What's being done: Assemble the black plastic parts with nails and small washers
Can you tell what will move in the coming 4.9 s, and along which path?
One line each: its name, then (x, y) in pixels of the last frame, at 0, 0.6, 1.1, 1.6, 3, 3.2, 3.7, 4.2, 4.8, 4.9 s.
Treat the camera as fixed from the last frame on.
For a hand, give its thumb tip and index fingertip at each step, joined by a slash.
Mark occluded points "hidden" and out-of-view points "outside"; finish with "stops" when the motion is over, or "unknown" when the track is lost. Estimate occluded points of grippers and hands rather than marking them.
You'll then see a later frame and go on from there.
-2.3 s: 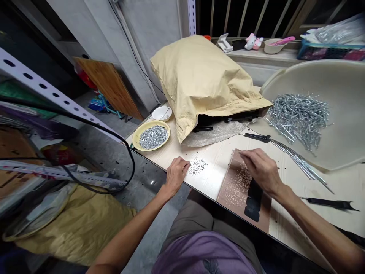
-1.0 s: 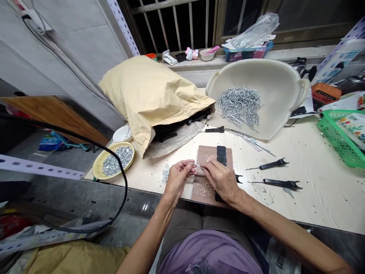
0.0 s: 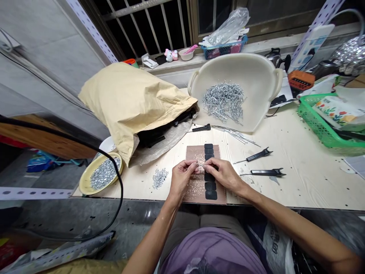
black forked plastic part with nail: (224, 173) (232, 175) (232, 153) (233, 157) hidden (267, 162) stops
black forked plastic part with nail: (201, 129) (201, 129) (201, 129) (201, 129) (210, 132) (210, 148) (189, 182) (193, 182) (207, 179) (209, 178)
left hand: (197, 164)/(197, 161) (198, 167)/(197, 160) (196, 166)/(195, 159) (195, 166)/(195, 159) (149, 192)/(153, 187) (151, 190)/(156, 186) (148, 186)/(151, 187) (156, 178)/(160, 177) (173, 175)/(175, 173) (175, 174)/(178, 172)
right hand: (206, 165)/(205, 168) (219, 167)/(219, 172) (217, 160)/(216, 163) (216, 155)/(217, 159) (197, 133)/(196, 130) (197, 149)/(193, 145) (174, 183)/(166, 179) (173, 182)/(165, 177) (184, 178)/(183, 176) (186, 176)/(186, 175)

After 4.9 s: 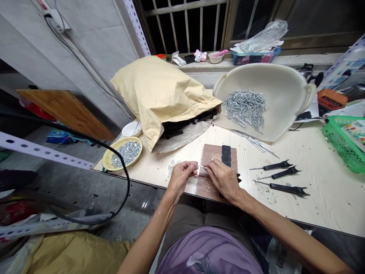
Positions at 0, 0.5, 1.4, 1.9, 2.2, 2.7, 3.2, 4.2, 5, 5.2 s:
black forked plastic part with nail: (228, 176) (233, 176) (258, 158) (256, 171) (257, 157) (290, 164) hidden hidden hidden hidden
left hand: (197, 165)/(198, 164) (204, 162)/(204, 163) (216, 164)/(214, 157) (212, 162)/(212, 157) (211, 162)/(212, 157) (213, 162)/(213, 157) (214, 163)/(213, 157) (214, 167)/(216, 161) (210, 166)/(215, 163) (210, 166)/(215, 164)
right hand: (207, 169)/(205, 169) (212, 166)/(211, 168) (237, 157)/(236, 159) (234, 166)/(232, 170) (236, 157)/(234, 161) (257, 166)/(253, 161) (271, 169)/(268, 170) (342, 221)/(345, 201) (198, 130)/(196, 130) (178, 135)/(174, 128)

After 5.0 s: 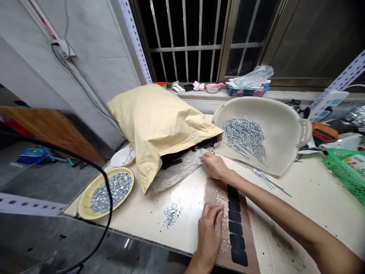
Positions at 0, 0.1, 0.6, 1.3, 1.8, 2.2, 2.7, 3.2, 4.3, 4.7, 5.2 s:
bunch of black plastic parts: hidden hidden hidden hidden (205, 170) (199, 178) (185, 186) (201, 177) (231, 192) (229, 191) (211, 192)
long silver nail: hidden hidden hidden hidden hidden hidden hidden hidden (276, 192) (266, 194) hidden
left hand: (220, 212)/(226, 208) (220, 214)/(226, 209) (210, 207)/(213, 203) (183, 191)/(182, 185) (214, 186)/(203, 168) (210, 185)/(208, 175) (194, 186)/(194, 184) (210, 179)/(209, 173) (246, 206)/(241, 200) (244, 205)/(240, 198) (224, 204)/(223, 194)
right hand: (203, 161)/(200, 161) (180, 166)/(175, 157) (179, 163)/(177, 159) (176, 163)/(173, 160) (204, 180)/(201, 185) (200, 200)/(201, 176) (196, 164)/(192, 157) (212, 186)/(206, 179) (303, 201)/(290, 195) (290, 197)/(280, 199) (227, 173)/(222, 172)

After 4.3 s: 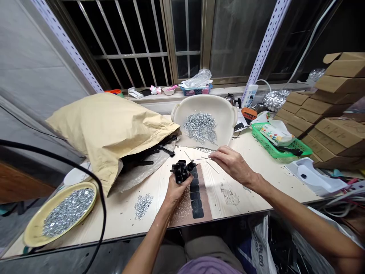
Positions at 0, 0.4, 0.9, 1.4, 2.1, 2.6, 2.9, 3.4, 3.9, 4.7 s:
bunch of black plastic parts: (182, 171) (181, 171) (164, 176) (158, 175) (176, 179) (173, 180) (157, 174) (172, 174) stops
long silver nail: hidden hidden hidden (183, 148) (172, 167) hidden hidden hidden hidden hidden
long silver nail: hidden hidden hidden hidden hidden (209, 161) (211, 158) (174, 165) hidden hidden
left hand: (193, 177)/(191, 175) (191, 177)/(190, 173) (175, 180)/(175, 174) (171, 178)/(171, 176) (181, 185)/(179, 182) (180, 185)/(176, 182) (171, 177)/(171, 177) (180, 180)/(176, 180) (178, 182)/(174, 180) (174, 180)/(172, 178)
right hand: (214, 159)/(210, 158) (208, 159)/(206, 163) (182, 159)/(179, 160) (183, 147)/(181, 141) (175, 165)/(171, 160) (218, 163)/(218, 166) (219, 163)/(218, 165) (178, 159)/(177, 158) (178, 166)/(176, 161) (215, 153)/(214, 155)

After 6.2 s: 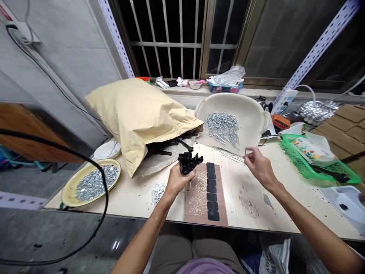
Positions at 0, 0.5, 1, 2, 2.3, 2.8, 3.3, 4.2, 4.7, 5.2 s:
bunch of black plastic parts: (189, 163) (197, 163) (192, 159) (206, 155) (217, 157) (204, 158) (189, 140) (205, 157) stops
black forked plastic part with nail: hidden hidden hidden hidden hidden hidden hidden hidden (227, 206) (211, 205)
long silver nail: (245, 156) (198, 164) hidden hidden hidden hidden hidden hidden hidden hidden
left hand: (195, 171)/(191, 172) (207, 174)/(203, 173) (204, 167)/(201, 167) (195, 153)/(196, 154) (191, 154)/(191, 164) (195, 152)/(199, 155) (196, 148)/(193, 139) (232, 191)/(247, 186) (145, 203)/(147, 194) (143, 196)/(146, 196)
right hand: (245, 157)/(246, 148) (205, 158)/(206, 149) (211, 157)/(209, 145) (200, 162)/(199, 159) (207, 161)/(205, 163) (199, 163)/(198, 159) (188, 165)/(190, 149) unknown

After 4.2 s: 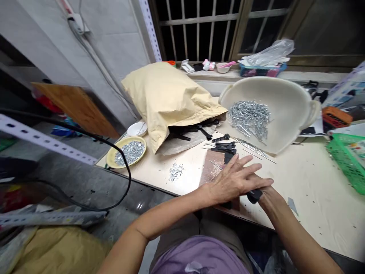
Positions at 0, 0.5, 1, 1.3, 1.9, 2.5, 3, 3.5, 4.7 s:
black forked plastic part with nail: hidden (241, 196) (224, 191) (213, 183) (228, 184) (237, 188) (239, 188) (238, 190) (238, 192)
left hand: (250, 183)/(269, 181) (163, 176)/(165, 170) (162, 170)/(164, 171) (183, 167)/(186, 166) (198, 169)/(200, 167) (204, 172)/(203, 171) (205, 174)/(204, 172) (205, 174)/(205, 173) (207, 174)/(208, 174)

